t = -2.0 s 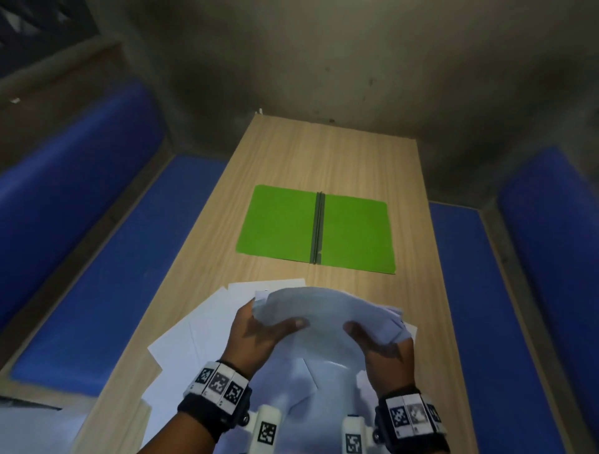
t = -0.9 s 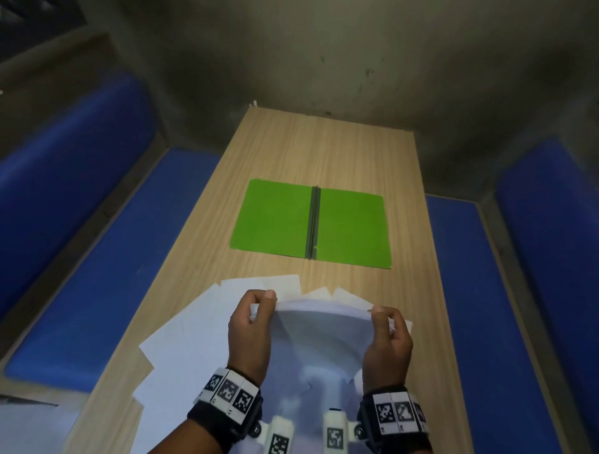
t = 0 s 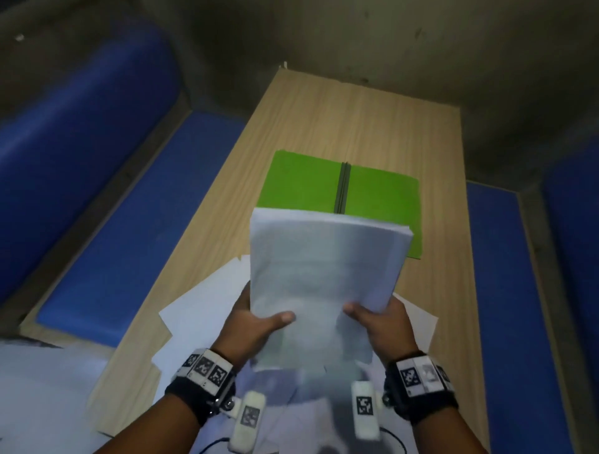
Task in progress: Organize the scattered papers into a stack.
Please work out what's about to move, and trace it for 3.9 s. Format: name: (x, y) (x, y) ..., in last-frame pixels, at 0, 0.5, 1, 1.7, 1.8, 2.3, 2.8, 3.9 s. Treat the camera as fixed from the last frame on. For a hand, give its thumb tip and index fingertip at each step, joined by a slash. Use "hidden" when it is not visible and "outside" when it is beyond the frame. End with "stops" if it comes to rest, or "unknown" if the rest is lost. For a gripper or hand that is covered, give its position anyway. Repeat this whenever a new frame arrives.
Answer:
stack of white papers: (323, 286) (185, 331) (154, 345) (139, 362) (132, 365) (141, 364) (134, 359) (165, 353)
bunch of loose white sheets: (204, 323) (290, 346) (284, 341) (300, 332) (335, 316) (258, 311) (222, 376) (342, 394)
left hand: (294, 315)/(277, 286) (170, 352)/(162, 363) (144, 364)/(132, 380) (125, 384)/(118, 400) (121, 387)/(114, 404) (126, 386)/(120, 403) (128, 382)/(122, 396) (152, 372)/(135, 392)
right hand: (345, 308)/(353, 292) (284, 339)/(311, 316) (329, 335)/(328, 320) (353, 334)/(359, 328) (369, 320)/(379, 314) (306, 305)/(312, 296) (271, 336)/(266, 307) (379, 385)/(382, 373)

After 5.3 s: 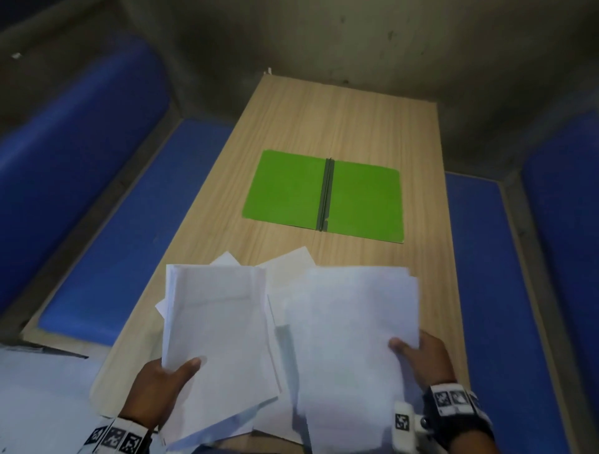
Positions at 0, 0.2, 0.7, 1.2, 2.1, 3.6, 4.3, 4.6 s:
stack of white papers: (220, 344) (206, 337) (201, 336) (203, 333) (183, 337) (148, 338) (106, 364) (105, 363)
bunch of loose white sheets: (354, 351) (320, 372) (315, 359) (320, 351) (299, 340) (296, 331) (231, 336) (230, 334)
left hand: (203, 356)/(192, 370) (195, 352)/(185, 364) (186, 350)/(177, 362) (189, 347)/(181, 363) (169, 354)/(160, 365) (132, 360)/(126, 371) (96, 384)/(92, 395) (95, 384)/(91, 395)
right hand: (394, 343)/(398, 331) (349, 349)/(355, 328) (351, 338)/(362, 332) (355, 340)/(366, 332) (346, 362)/(350, 349) (322, 321)/(327, 305) (256, 310)/(271, 296) (262, 309)/(266, 297)

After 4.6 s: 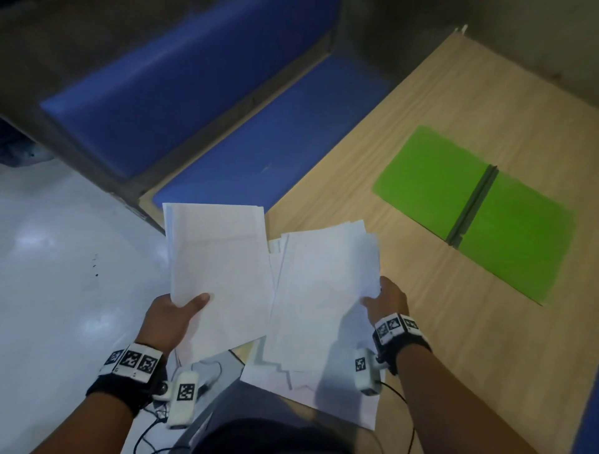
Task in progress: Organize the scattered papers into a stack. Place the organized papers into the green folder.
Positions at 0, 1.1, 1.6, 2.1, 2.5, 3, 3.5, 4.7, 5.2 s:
stack of white papers: (220, 276) (223, 282) (276, 255) (439, 377) (495, 345) (481, 354) (496, 364) (471, 339) (460, 321)
bunch of loose white sheets: (323, 304) (346, 380) (420, 358) hidden hidden hidden hidden hidden hidden
left hand: (209, 292)/(202, 298) (209, 298)/(199, 304) (264, 275)/(254, 276) (394, 327)/(395, 346) (465, 338)/(466, 305) (470, 346)/(455, 310) (478, 281)/(457, 289) (457, 321)/(438, 294) (454, 269)/(434, 261)
right hand: (364, 298)/(372, 288) (388, 371)/(387, 334) (475, 361)/(474, 342) (453, 414)/(490, 396) (514, 381)/(539, 364) (502, 376)/(525, 365) outside/(567, 383) (524, 347)/(530, 340) (483, 380)/(486, 368)

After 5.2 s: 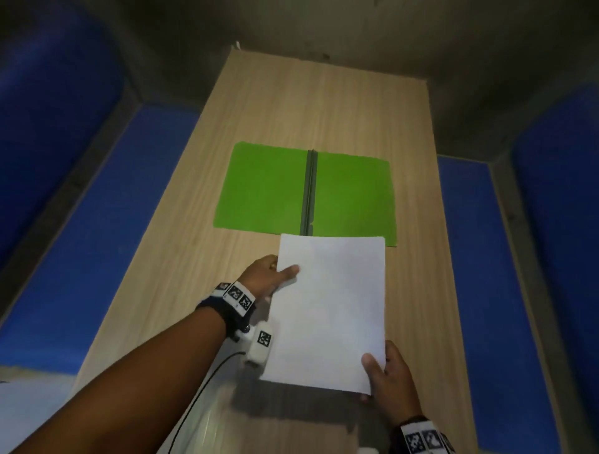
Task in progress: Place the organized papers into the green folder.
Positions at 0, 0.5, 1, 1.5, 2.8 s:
stack of white papers: (328, 311) (357, 327) (343, 347) (327, 359) hidden
green folder: (309, 194) (303, 214) (278, 349) (276, 353) (327, 359)
left hand: (300, 268)/(290, 265) (279, 281)/(270, 264) outside/(227, 420) (199, 378)/(154, 350) (287, 407)/(283, 370)
right hand: (364, 353)/(364, 339) (393, 372)/(399, 358) (385, 391)/(388, 376) (365, 405)/(373, 387) (369, 410)/(368, 396)

